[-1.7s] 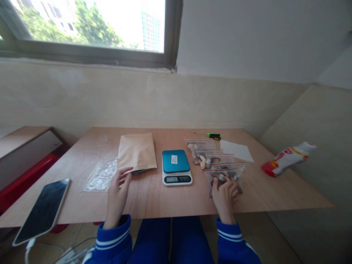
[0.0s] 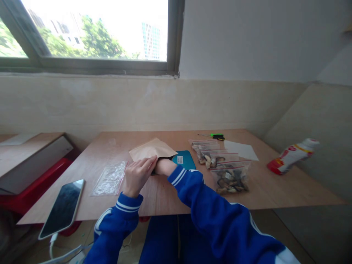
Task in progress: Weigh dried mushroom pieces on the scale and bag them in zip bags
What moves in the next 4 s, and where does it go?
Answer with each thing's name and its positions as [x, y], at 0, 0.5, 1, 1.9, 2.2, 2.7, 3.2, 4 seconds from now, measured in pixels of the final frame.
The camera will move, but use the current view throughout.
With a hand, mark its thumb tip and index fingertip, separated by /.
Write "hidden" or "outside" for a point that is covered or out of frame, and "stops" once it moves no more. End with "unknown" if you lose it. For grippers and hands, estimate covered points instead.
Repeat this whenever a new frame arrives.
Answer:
bunch of dark dried mushroom pieces: hidden hidden hidden hidden [158, 155] hidden [175, 156] [177, 155]
left hand: [155, 162]/[156, 158] [158, 170]/[161, 165] [154, 165]/[155, 161] [152, 155]/[152, 154] [152, 153]/[152, 152] [150, 150]/[150, 149] stops

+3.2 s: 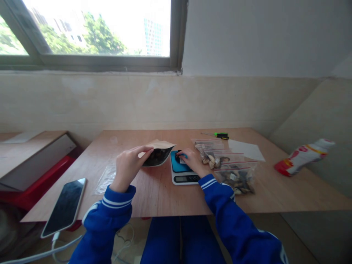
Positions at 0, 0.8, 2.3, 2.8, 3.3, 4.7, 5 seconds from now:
bunch of dark dried mushroom pieces: hidden hidden hidden hidden hidden [176, 154] [187, 155]
left hand: [150, 150]/[150, 149] [151, 152]/[150, 151] [155, 154]/[154, 152] [162, 161]/[163, 157] [160, 159]/[159, 157] [155, 155]/[154, 154] [152, 153]/[151, 152]
right hand: [180, 156]/[177, 155] [183, 153]/[180, 151] [166, 161]/[155, 167] unknown

